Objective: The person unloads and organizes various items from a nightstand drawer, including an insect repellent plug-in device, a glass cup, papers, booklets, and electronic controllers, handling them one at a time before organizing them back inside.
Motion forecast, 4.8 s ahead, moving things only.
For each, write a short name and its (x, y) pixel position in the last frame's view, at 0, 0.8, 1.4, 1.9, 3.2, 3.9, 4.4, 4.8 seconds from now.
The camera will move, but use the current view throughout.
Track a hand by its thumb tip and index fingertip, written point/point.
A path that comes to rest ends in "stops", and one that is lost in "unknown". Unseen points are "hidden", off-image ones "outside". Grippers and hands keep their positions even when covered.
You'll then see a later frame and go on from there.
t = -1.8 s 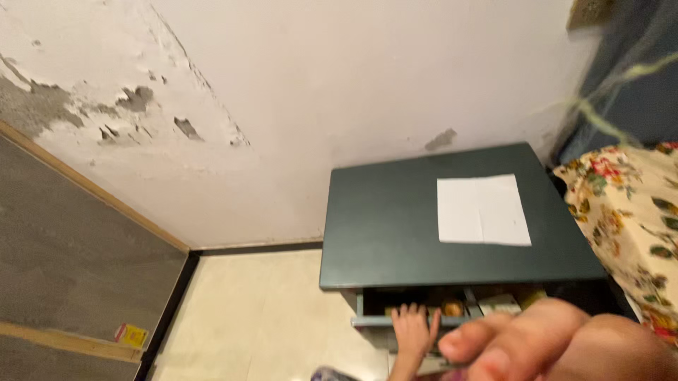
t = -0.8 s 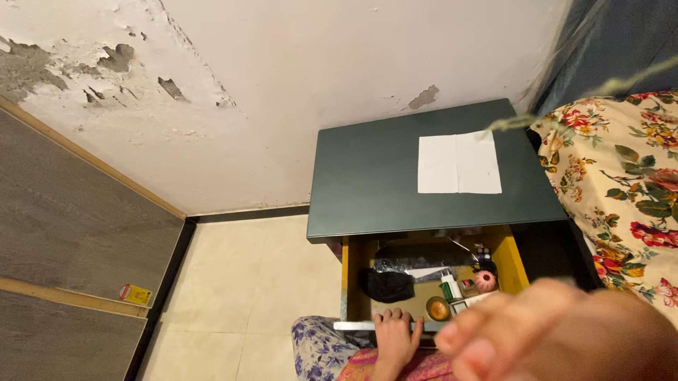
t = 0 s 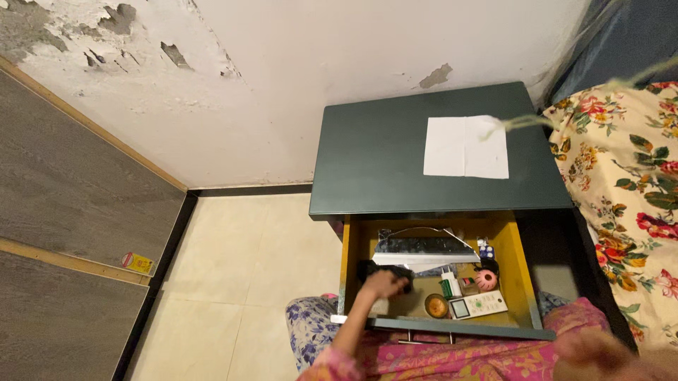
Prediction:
curved mirror piece with dark gray back: (426, 247) (419, 247) (421, 247) (423, 242) (450, 267) outside outside outside
left hand: (409, 280)/(395, 291) (387, 262)/(373, 249) (378, 253)/(369, 244) (375, 242)/(365, 230) (371, 234)/(377, 230) (377, 234)/(388, 233) stops
right hand: (547, 310)/(526, 280) (456, 264)/(468, 253) (468, 261)/(473, 240) (473, 240)/(477, 232) (524, 241)/(523, 240) outside outside outside

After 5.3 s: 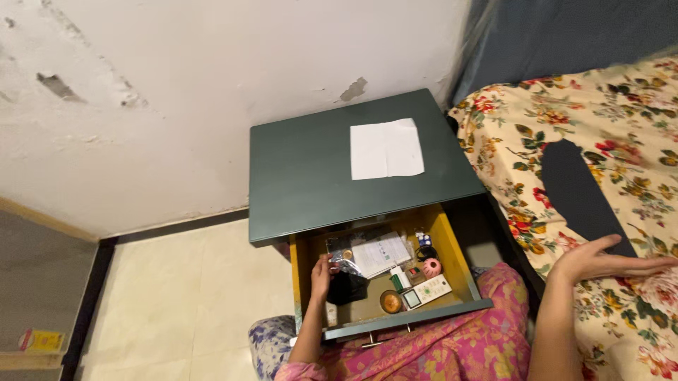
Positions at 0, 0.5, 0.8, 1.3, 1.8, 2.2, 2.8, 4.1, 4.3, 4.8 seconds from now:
curved mirror piece with dark gray back: (581, 199) (581, 199) (581, 199) (581, 199) (581, 199) (581, 199) (581, 199) outside outside (648, 209)
white paper tissue: (386, 149) (386, 149) (386, 149) (386, 149) (400, 162) (438, 206) outside outside (663, 279) (638, 286)
left hand: (326, 250)/(335, 248) (335, 264)/(333, 263) (329, 276)/(320, 272) (333, 282)/(320, 274) (350, 264)/(346, 256) (434, 238)/(432, 209) (606, 274)/(631, 258) (628, 246)/(645, 226) (631, 248)/(653, 224) (616, 257)/(637, 239)
right hand: (616, 241)/(666, 255) (397, 201)/(397, 185) (393, 204)/(393, 184) (387, 200)/(388, 178) (419, 190)/(425, 171) (471, 263)/(467, 239) outside outside (665, 286)/outside outside

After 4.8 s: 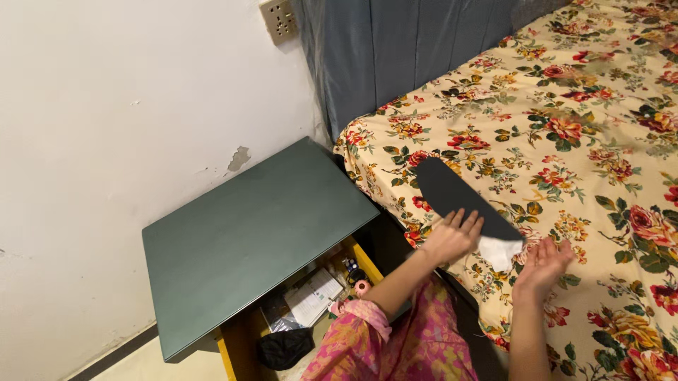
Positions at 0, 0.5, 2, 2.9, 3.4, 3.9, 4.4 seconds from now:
curved mirror piece with dark gray back: (459, 199) (440, 209) hidden hidden hidden hidden hidden
pink slotted plastic cup: (362, 288) hidden (328, 313) (320, 310) (324, 324) (324, 306) (324, 319)
left hand: (470, 236)/(477, 216) (367, 296)/(367, 281) (317, 335)/(298, 316) (307, 333)/(300, 318) (295, 328)/(300, 316) (306, 326)/(302, 311) (306, 329)/(297, 323)
right hand: (571, 251)/(564, 240) (466, 275)/(469, 256) (319, 303)/(311, 317) (311, 340)/(302, 306) (315, 335)/(302, 321) (316, 318)/(307, 305) (318, 328)/(316, 322)

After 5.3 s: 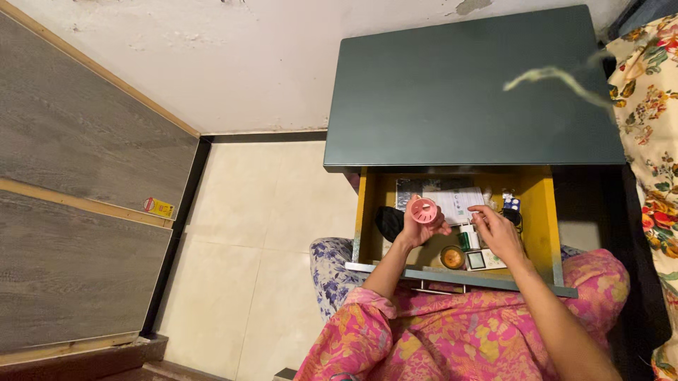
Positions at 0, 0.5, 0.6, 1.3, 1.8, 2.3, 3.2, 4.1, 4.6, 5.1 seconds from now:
pink slotted plastic cup: (425, 212) (424, 211) (423, 212) (442, 207) (452, 210) (464, 204) (486, 221) (462, 224) (436, 191) (466, 147)
left hand: (411, 193)/(433, 220) (411, 194)/(432, 218) (411, 194)/(432, 217) (424, 197)/(445, 204) (454, 223)/(448, 199) (460, 224)/(453, 193) (473, 245)/(463, 200) (460, 238)/(460, 212) (446, 203)/(430, 184) (450, 211)/(427, 181)
right hand: (475, 216)/(472, 209) (476, 215)/(471, 211) (476, 215)/(472, 211) (471, 219)/(477, 199) (458, 233)/(458, 212) (468, 218)/(468, 212) (534, 197)/(475, 206) (474, 214)/(462, 220) (445, 195)/(452, 186) (458, 154)/(473, 128)

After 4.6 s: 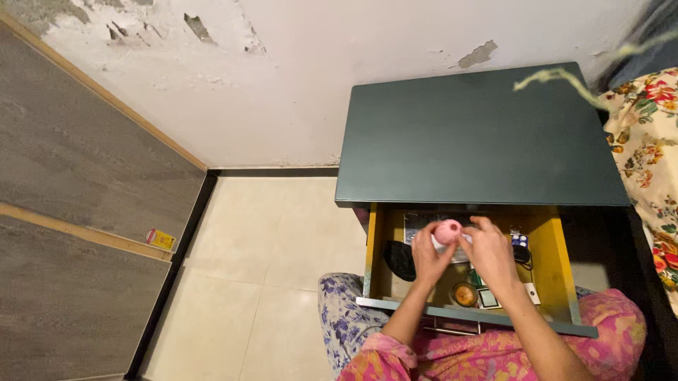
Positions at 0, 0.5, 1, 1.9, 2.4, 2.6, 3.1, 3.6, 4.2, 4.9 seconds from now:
pink slotted plastic cup: (448, 232) (476, 190) (484, 179) (488, 169) (484, 173) (484, 171) (485, 172) (484, 172) (499, 164) (500, 173)
left hand: (457, 244)/(441, 225) (462, 252)/(439, 222) (463, 253)/(447, 226) (461, 254)/(448, 231) stops
right hand: (458, 236)/(464, 227) (468, 197)/(481, 173) (473, 203)/(510, 161) (478, 182)/(498, 151) (473, 192)/(506, 153) (474, 191)/(506, 155) (474, 189)/(504, 156) (473, 192)/(504, 155) (488, 174)/(509, 156) (502, 175)/(526, 155)

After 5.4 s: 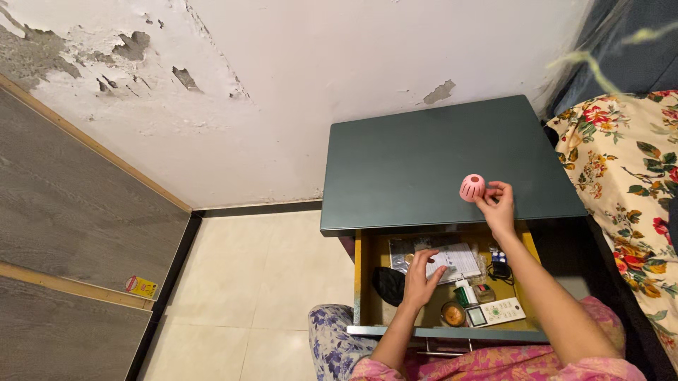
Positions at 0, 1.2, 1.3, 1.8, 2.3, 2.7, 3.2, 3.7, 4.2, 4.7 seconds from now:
pink slotted plastic cup: (472, 187) (459, 168) stops
glass cup with layered orange candle: (452, 313) (452, 313) (452, 313) (453, 318) (447, 287) (441, 276) (433, 263) (421, 243) (431, 256) (426, 257)
left hand: (445, 268)/(436, 252) (428, 282)/(434, 271) (426, 292)/(436, 280) (429, 298)/(436, 290) (453, 310)/(448, 281) (454, 286)/(440, 261) (453, 277)/(435, 256) (393, 234)/(432, 226) (418, 264)/(430, 234) (422, 278)/(426, 236)
right hand: (474, 195)/(491, 181) (474, 229)/(467, 214) (466, 262)/(455, 253) (454, 312)/(452, 307) (455, 285)/(450, 279) (460, 279)/(454, 277) (459, 290)/(454, 280) (454, 290)/(450, 282) stops

